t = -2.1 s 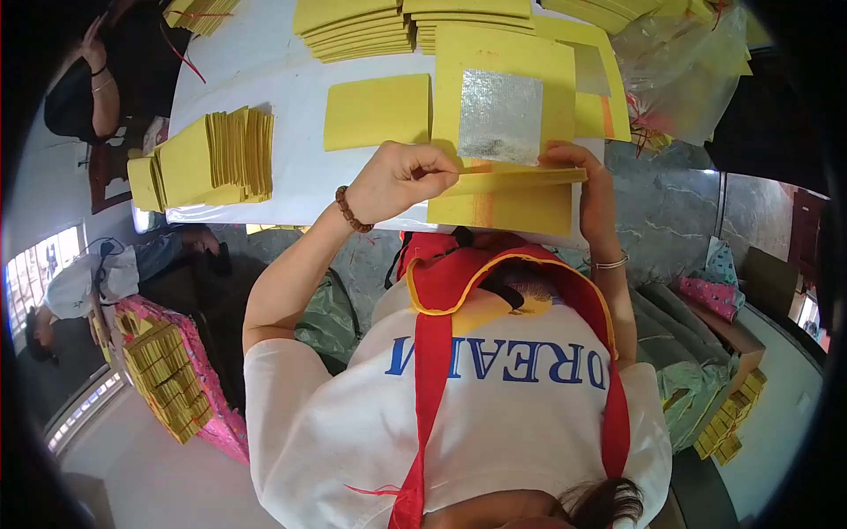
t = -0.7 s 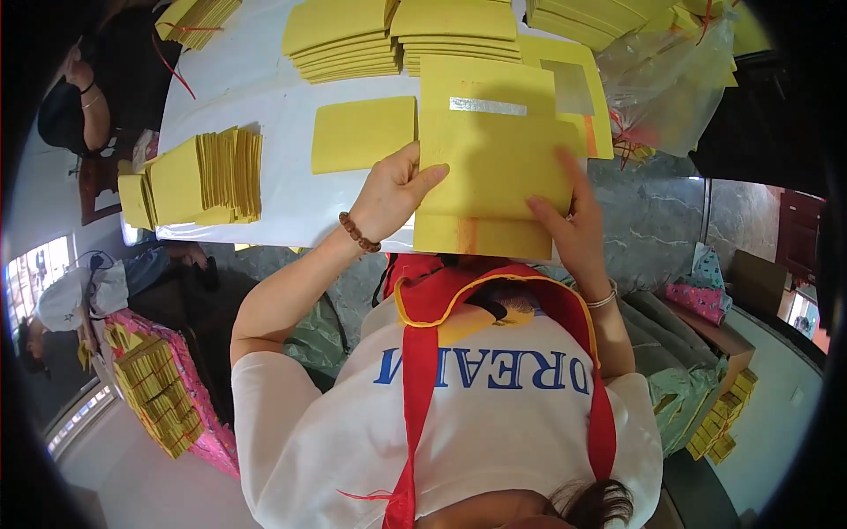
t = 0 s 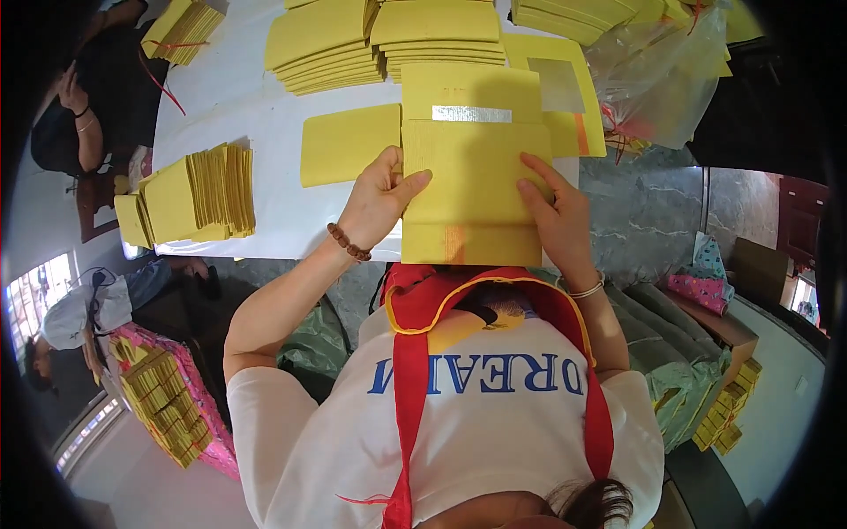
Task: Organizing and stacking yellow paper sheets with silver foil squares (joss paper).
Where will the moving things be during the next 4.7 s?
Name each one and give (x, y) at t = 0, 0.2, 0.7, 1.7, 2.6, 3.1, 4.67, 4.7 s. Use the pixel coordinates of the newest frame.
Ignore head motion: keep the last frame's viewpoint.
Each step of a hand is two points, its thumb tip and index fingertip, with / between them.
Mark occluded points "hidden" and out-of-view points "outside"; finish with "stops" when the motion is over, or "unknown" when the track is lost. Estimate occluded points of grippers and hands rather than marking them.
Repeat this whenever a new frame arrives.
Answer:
yellow joss paper with silver foil: (476, 172) (476, 172) (477, 176) (481, 151) (353, 144) (345, 146) stops
yellow joss paper with silver foil: (472, 245) (472, 245) (472, 245) (472, 245) (472, 245) (472, 245) (467, 177) (467, 178)
left hand: (429, 173)/(425, 163) (411, 148)/(394, 126) (494, 213)/(504, 166) (442, 187)/(473, 145) (347, 182)/(361, 144) (405, 224)/(427, 188) (437, 261)/(452, 244) (438, 265)/(454, 245)
right hand: (521, 185)/(524, 157) (519, 185)/(521, 160) (525, 192)/(532, 159) (556, 227)/(593, 169) (510, 241)/(511, 200) (499, 266)/(495, 223) (518, 234)/(516, 203) (518, 235)/(516, 204)

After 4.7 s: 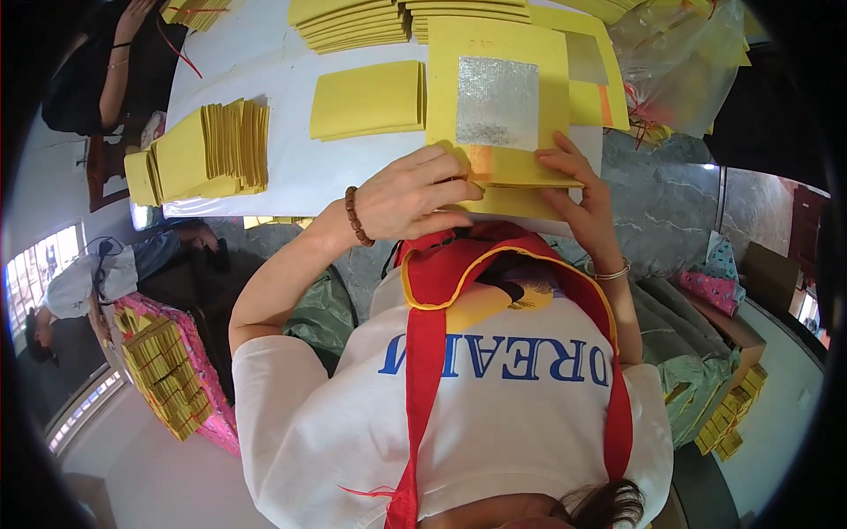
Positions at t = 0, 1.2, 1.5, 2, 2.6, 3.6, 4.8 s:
yellow joss paper with silver foil: (498, 112) (497, 113) (497, 112) (501, 110) (507, 156) (500, 110) (501, 109)
left hand: (459, 218)/(478, 195) (453, 224)/(473, 192) (452, 218)/(470, 190) (464, 189)/(478, 157) (430, 190)/(465, 171) (446, 119)/(437, 113) (508, 157)/(521, 106)

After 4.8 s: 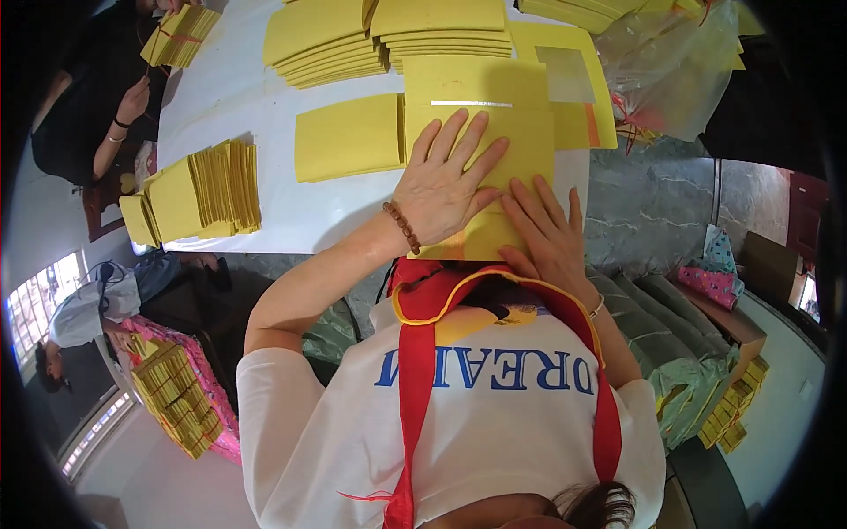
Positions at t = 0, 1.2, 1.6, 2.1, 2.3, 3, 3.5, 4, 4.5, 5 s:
yellow joss paper with silver foil: (479, 156) (348, 130) (355, 131) (340, 132) stops
yellow joss paper with silver foil: (479, 239) (479, 239) (479, 239) (479, 239) (479, 239) (474, 157) (473, 153) (486, 146) (479, 107) (484, 144)
left hand: (491, 194)/(502, 141) (338, 155)/(352, 124) (345, 172)/(361, 133) (356, 186)/(372, 137) (420, 246)/(444, 213) (431, 229)/(434, 221) (419, 215)/(444, 179) (424, 158)/(423, 147) (427, 110)/(404, 131) (416, 171)/(415, 158)
right hand: (499, 246)/(506, 198) (542, 209)/(538, 179) (537, 212)/(535, 187) (510, 254)/(510, 214) (510, 255)/(510, 215) (520, 251)/(518, 205) (531, 213)/(525, 191) (535, 168)/(529, 147) (522, 140)/(527, 108) (529, 184)/(538, 152)

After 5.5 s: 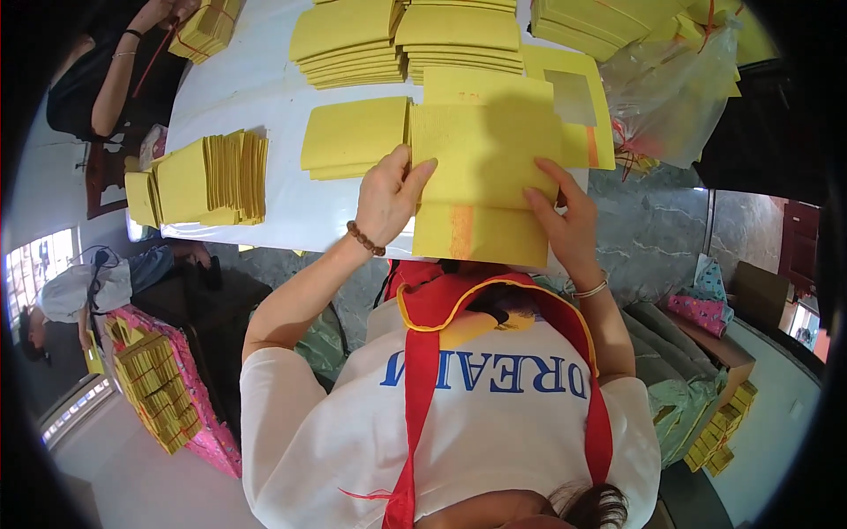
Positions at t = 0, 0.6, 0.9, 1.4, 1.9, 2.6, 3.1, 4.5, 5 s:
yellow joss paper with silver foil: (484, 156) (484, 152) (483, 152) (484, 156) (481, 156) (485, 155) (358, 108) (349, 129) (349, 129)
yellow joss paper with silver foil: (479, 234) (479, 234) (479, 234) (479, 234) (479, 234) (479, 234) (479, 234) (479, 234) (484, 188)
left hand: (428, 165)/(404, 179) (431, 153)/(415, 127) (432, 155)/(413, 124) (510, 192)/(519, 144) (504, 200)/(516, 145) (472, 193)/(495, 158) (338, 142)/(350, 110) (435, 249)/(452, 217) (436, 235)/(438, 228)
right hand: (528, 196)/(536, 165) (527, 182)/(532, 155) (526, 183)/(531, 156) (525, 184)/(532, 156) (498, 241)/(509, 193) (537, 223)/(529, 180) (519, 246)/(529, 189) (513, 237)/(512, 201) (551, 225)/(518, 204)

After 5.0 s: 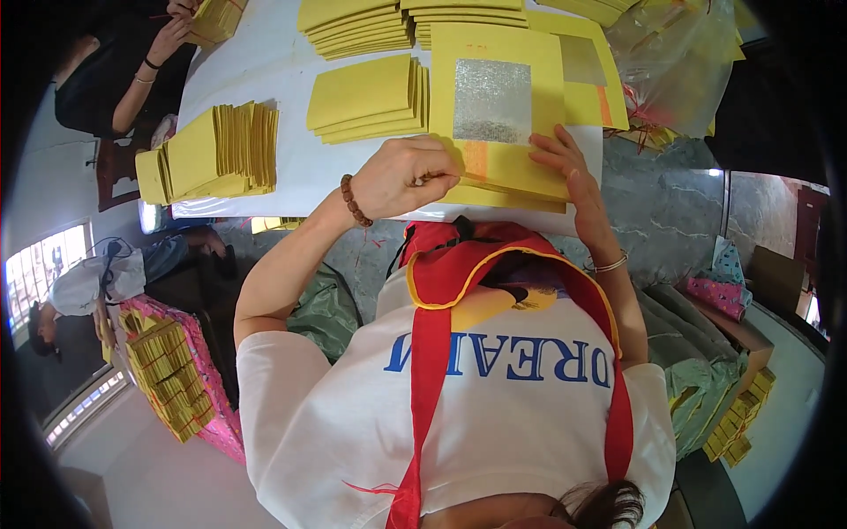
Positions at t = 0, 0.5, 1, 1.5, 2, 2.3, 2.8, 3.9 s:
left hand: (449, 183)/(451, 176) (448, 175)/(448, 173) (448, 175)/(447, 175) (417, 146)/(456, 122) (436, 140)/(433, 132) (437, 130)/(428, 107) (436, 125)/(415, 89) (508, 150)/(509, 105)
right hand: (567, 170)/(532, 154) (580, 175)/(533, 153) (543, 189)/(535, 158) (550, 160)/(551, 137) (547, 157)/(548, 137) (540, 151)/(545, 116) (538, 145)/(537, 123) (524, 181)/(532, 141)

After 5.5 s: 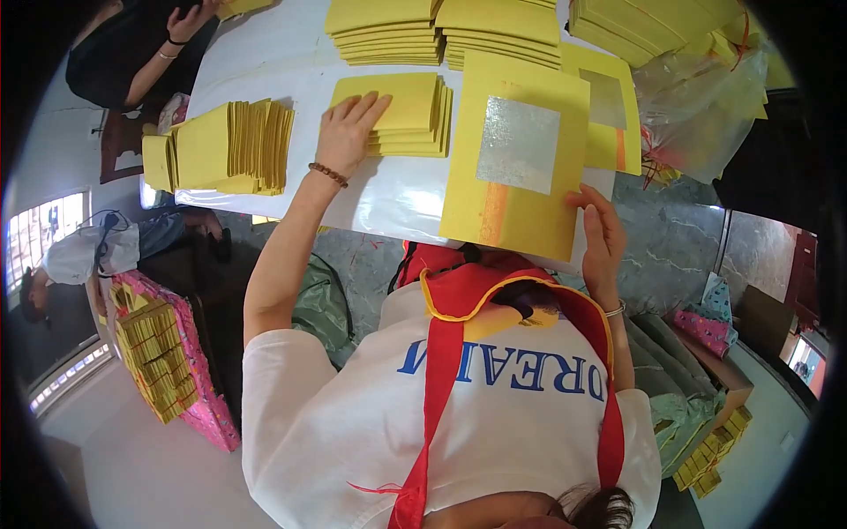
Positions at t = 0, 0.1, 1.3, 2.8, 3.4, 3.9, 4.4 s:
yellow joss paper with silver foil: (517, 153) (517, 153) (517, 153) (519, 147) (512, 180) (517, 155) (514, 154)
left hand: (364, 133)/(388, 98) (368, 141)/(390, 106) (462, 238)/(481, 203) (461, 207)/(477, 179) (447, 218)/(464, 198) (466, 155)/(442, 172) (469, 147)/(452, 161)
right hand: (587, 209)/(579, 188) (585, 208)/(576, 188) (565, 208)/(560, 189) (562, 204)/(563, 186) (551, 236)/(548, 220) (556, 190)/(563, 161) (553, 177)/(560, 154)

